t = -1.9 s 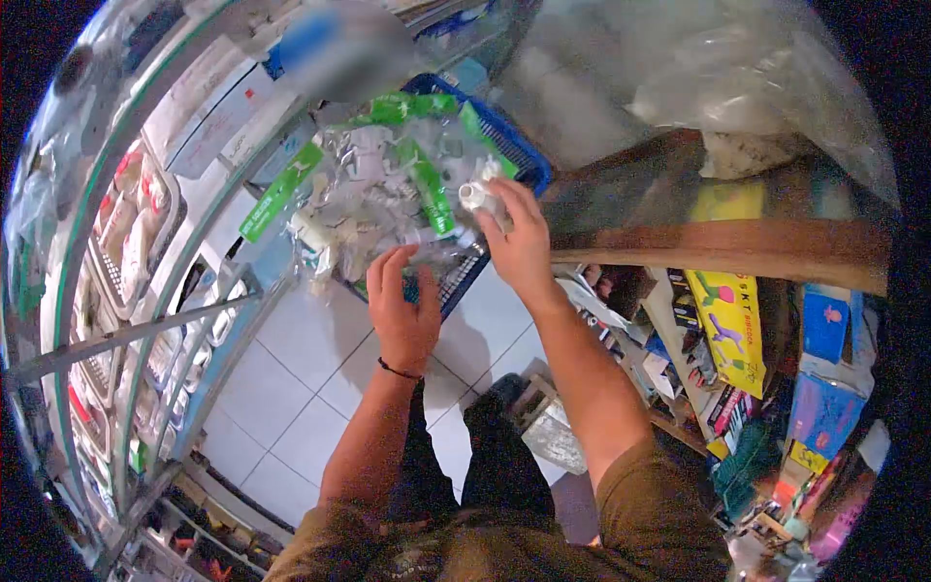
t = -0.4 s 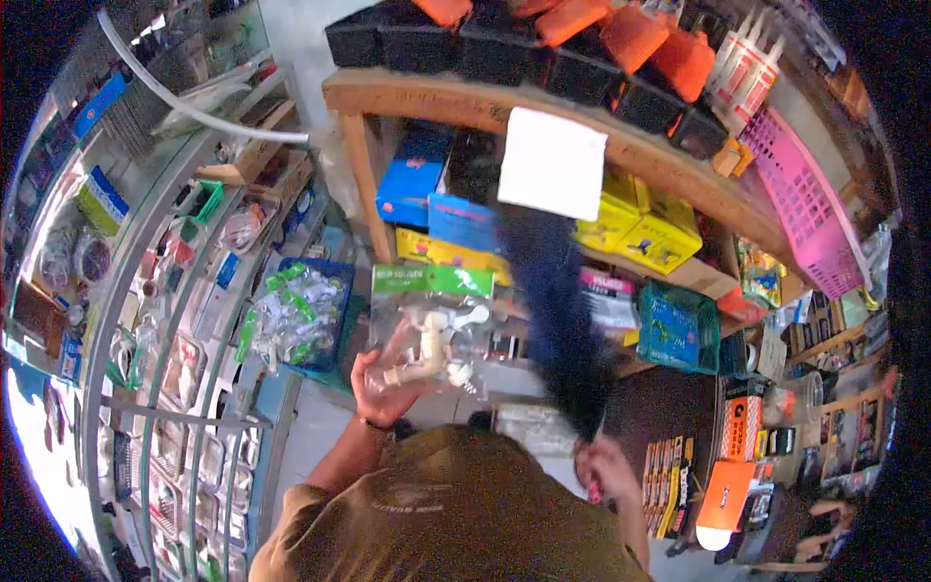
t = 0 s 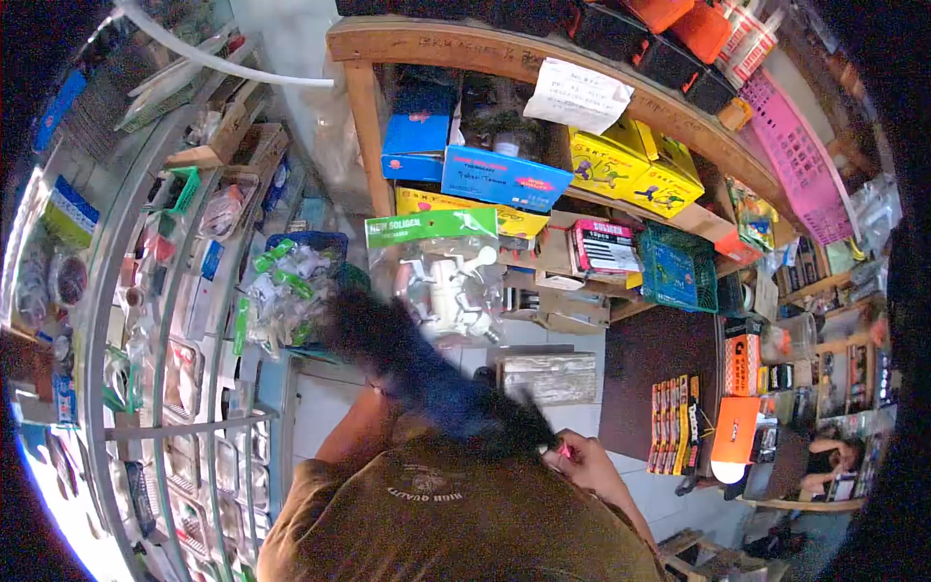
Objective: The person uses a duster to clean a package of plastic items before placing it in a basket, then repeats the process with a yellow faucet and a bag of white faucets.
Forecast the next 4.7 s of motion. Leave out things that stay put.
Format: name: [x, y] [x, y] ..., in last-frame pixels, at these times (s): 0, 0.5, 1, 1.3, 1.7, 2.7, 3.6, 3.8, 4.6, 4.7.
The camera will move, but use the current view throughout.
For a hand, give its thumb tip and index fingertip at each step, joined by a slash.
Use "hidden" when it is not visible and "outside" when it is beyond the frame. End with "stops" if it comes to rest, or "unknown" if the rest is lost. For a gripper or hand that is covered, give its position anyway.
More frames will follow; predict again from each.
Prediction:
dark feather duster with pink handle: [436, 381] [408, 378] [401, 370] [393, 363] [463, 280] [421, 215] [351, 382] [396, 311] [387, 358] [439, 280]
bagged cream faucet with green label: [436, 279] [399, 291] [381, 278] [377, 272] [339, 306] [329, 335] [289, 313] [292, 328] [334, 296] [331, 309]
left hand: [377, 315]/[397, 288] [333, 329]/[362, 281] [321, 327]/[346, 282] [323, 315]/[347, 274] [300, 339]/[330, 290] [292, 348]/[326, 332] [251, 336]/[282, 314] [255, 339]/[288, 311] [306, 327]/[283, 311] [293, 333]/[312, 299]
right hand: [545, 453]/[563, 453] [504, 463]/[521, 470] [505, 441]/[521, 446] [499, 437]/[515, 442] [484, 401]/[496, 413] [440, 360]/[447, 360] [449, 414]/[469, 415] [459, 405]/[477, 411] [494, 389]/[519, 393] [509, 378]/[531, 385]

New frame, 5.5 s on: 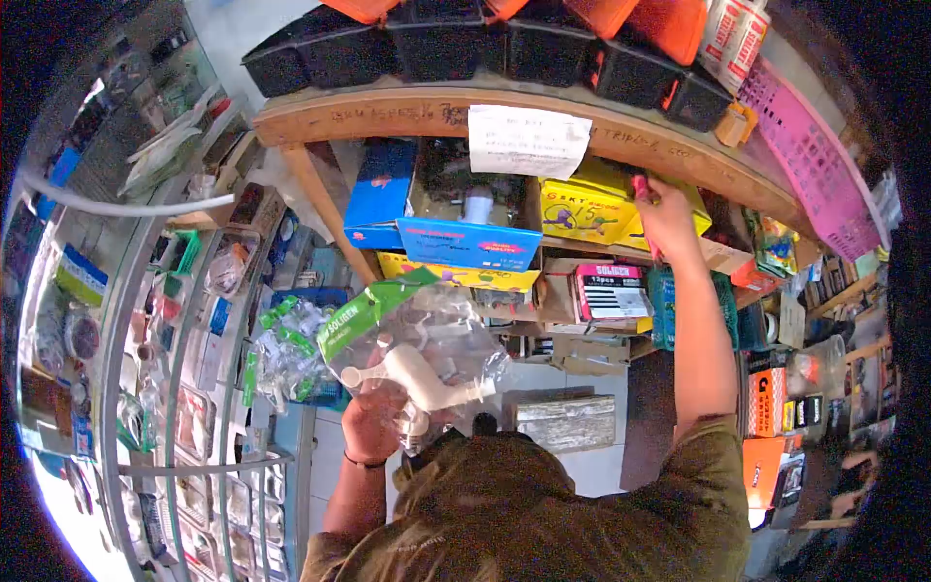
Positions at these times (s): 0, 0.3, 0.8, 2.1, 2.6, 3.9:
dark feather duster with pink handle: [637, 186] [633, 215] [633, 215] hidden hidden [640, 204]
bagged cream faucet with green label: [412, 364] [409, 291] [453, 189] hidden hidden [475, 209]
bagged white faucet with green label: hidden hidden hidden [291, 349] [296, 341] [416, 408]
left hand: [372, 390]/[384, 369] [349, 291]/[378, 287] [426, 167]/[446, 155] [304, 383]/[296, 373] [302, 384]/[295, 375] [348, 436]/[374, 387]
right hand: [644, 200]/[647, 190] [510, 325]/[505, 273] [500, 211]/[490, 176] [306, 341]/[298, 326] [307, 322]/[305, 309] [637, 224]/[643, 233]

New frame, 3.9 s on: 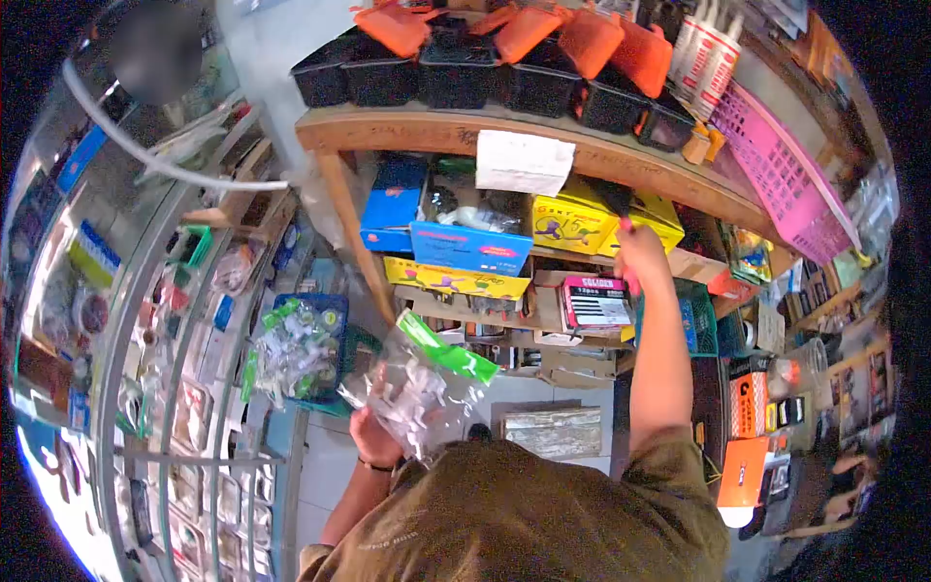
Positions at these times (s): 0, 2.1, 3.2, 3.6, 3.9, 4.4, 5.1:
dark feather duster with pink handle: [618, 215] [395, 430] [385, 431] [383, 454] [385, 450] [426, 352] [388, 350]
bagged white faucet with green label: [422, 386] [334, 410] [330, 404] [345, 391] [335, 394] [322, 414] [356, 456]
left hand: [360, 409]/[384, 368] [259, 429]/[278, 394] [261, 419]/[283, 394] [280, 416]/[290, 390] [261, 417]/[293, 385] [343, 456]/[323, 409] [326, 445]/[356, 434]
right hand: [615, 232]/[621, 241] [502, 501]/[513, 494] [498, 502]/[509, 494] [504, 500]/[512, 492] [503, 492]/[513, 484] [452, 461]/[450, 460] [435, 452]/[452, 452]

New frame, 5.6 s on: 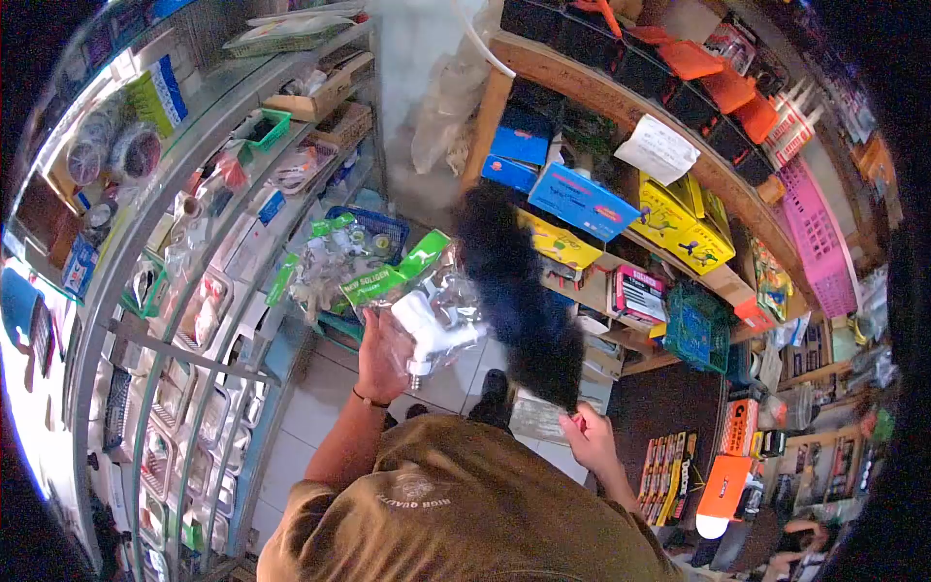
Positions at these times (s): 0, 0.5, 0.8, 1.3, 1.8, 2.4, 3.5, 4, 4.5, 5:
dark feather duster with pink handle: [524, 306] [499, 319] [517, 318] [555, 302] [686, 208] [708, 213] stops
bagged white faucet with green label: [422, 308] [419, 311] [436, 303] [464, 283] [513, 230] [581, 153] hidden hidden hidden hidden
bagged white faucet with green label: hidden hidden hidden hidden hidden hidden hidden [331, 251] [334, 243] [389, 234]
left hand: [366, 307]/[412, 289] [397, 309]/[425, 281] [396, 298]/[438, 279] [417, 278]/[454, 264] [513, 227]/[516, 206] [587, 128]/[590, 135] [432, 211]/[432, 204] [327, 320]/[317, 313] [325, 314]/[311, 297] [333, 297]/[322, 282]
right hand: [556, 423]/[570, 431] [550, 430]/[564, 434] [562, 423]/[575, 427] [586, 413]/[596, 416] [696, 251]/[696, 242] [654, 205]/[659, 185] [541, 242]/[533, 220] [340, 263]/[350, 256] [349, 243]/[354, 241] [414, 249]/[415, 249]

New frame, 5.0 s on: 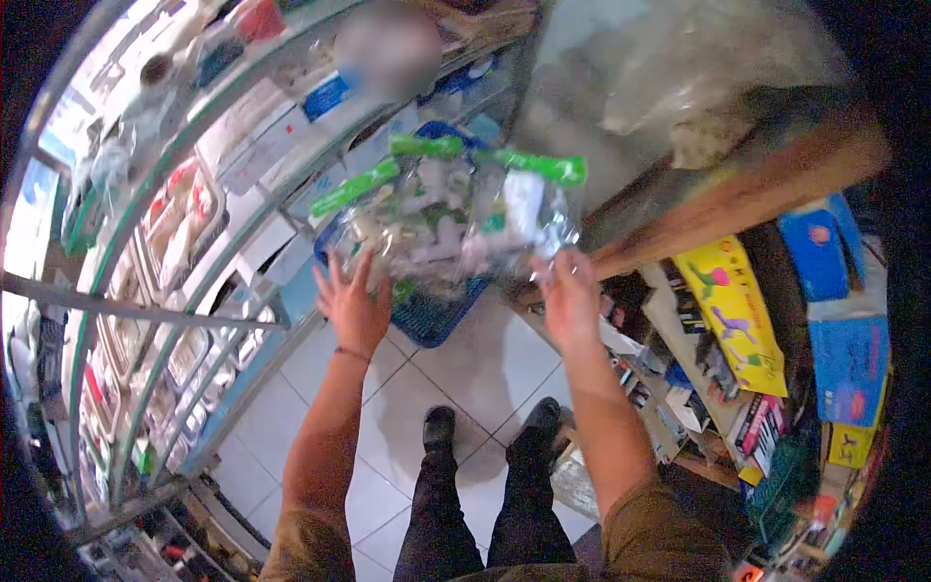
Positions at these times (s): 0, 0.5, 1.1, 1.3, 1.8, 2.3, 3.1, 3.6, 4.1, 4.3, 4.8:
dark feather duster with pink handle: hidden hidden hidden [837, 479] [663, 533] [635, 561] [691, 526] [584, 551] [649, 577] [641, 574] outside
bagged white faucet with green label: [527, 211] [558, 497] [766, 520] [766, 483] [802, 497] [757, 520] [738, 557] [693, 526] [644, 577] [633, 547] outside
left hand: [382, 283]/[371, 251] [484, 496]/[536, 472] [774, 530]/[772, 485] [767, 488]/[765, 450] [767, 504]/[807, 490] [713, 559]/[739, 486] [701, 575]/[786, 487] [549, 560]/[642, 485] outside/[635, 535] [564, 564]/[592, 541] outside/[700, 552]
right hand: [562, 261]/[562, 259] [695, 564]/[704, 540] unknown

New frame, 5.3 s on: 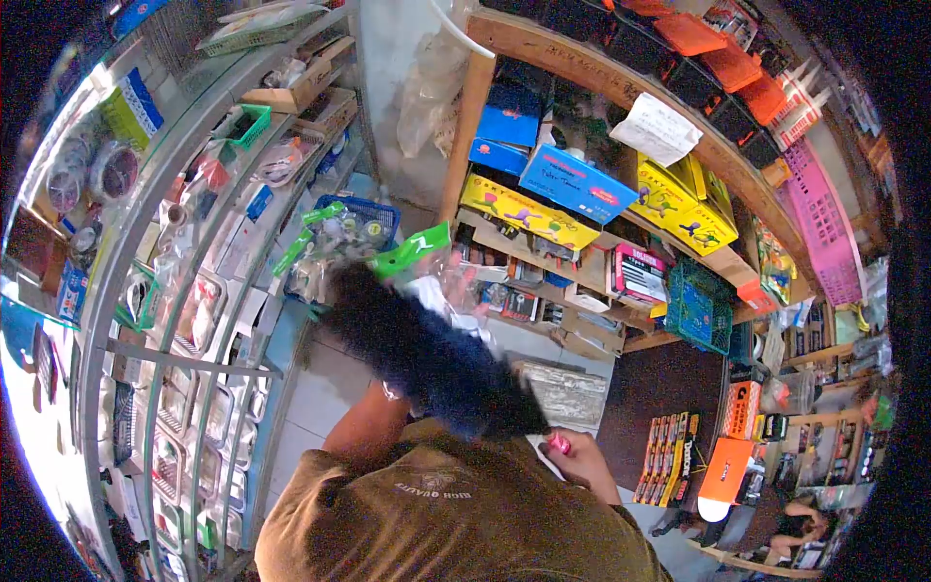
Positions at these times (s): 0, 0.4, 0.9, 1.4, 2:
dark feather duster with pink handle: [433, 364] [487, 320] [580, 264] [706, 193] [709, 186]
bagged white faucet with green label: [429, 288] [425, 306] [487, 269] [518, 278] [463, 229]
open blue cardboard box: [580, 172] [580, 172] [580, 172] [580, 172] [572, 189]
left hand: [398, 266]/[443, 253] [439, 293]/[461, 257] [462, 239]/[502, 221] [528, 258]/[531, 241] [438, 197]/[468, 190]
right hand: [542, 450]/[542, 442] [547, 440]/[552, 438] [603, 388]/[602, 390] [712, 212]/[723, 211] [591, 223]/[596, 214]

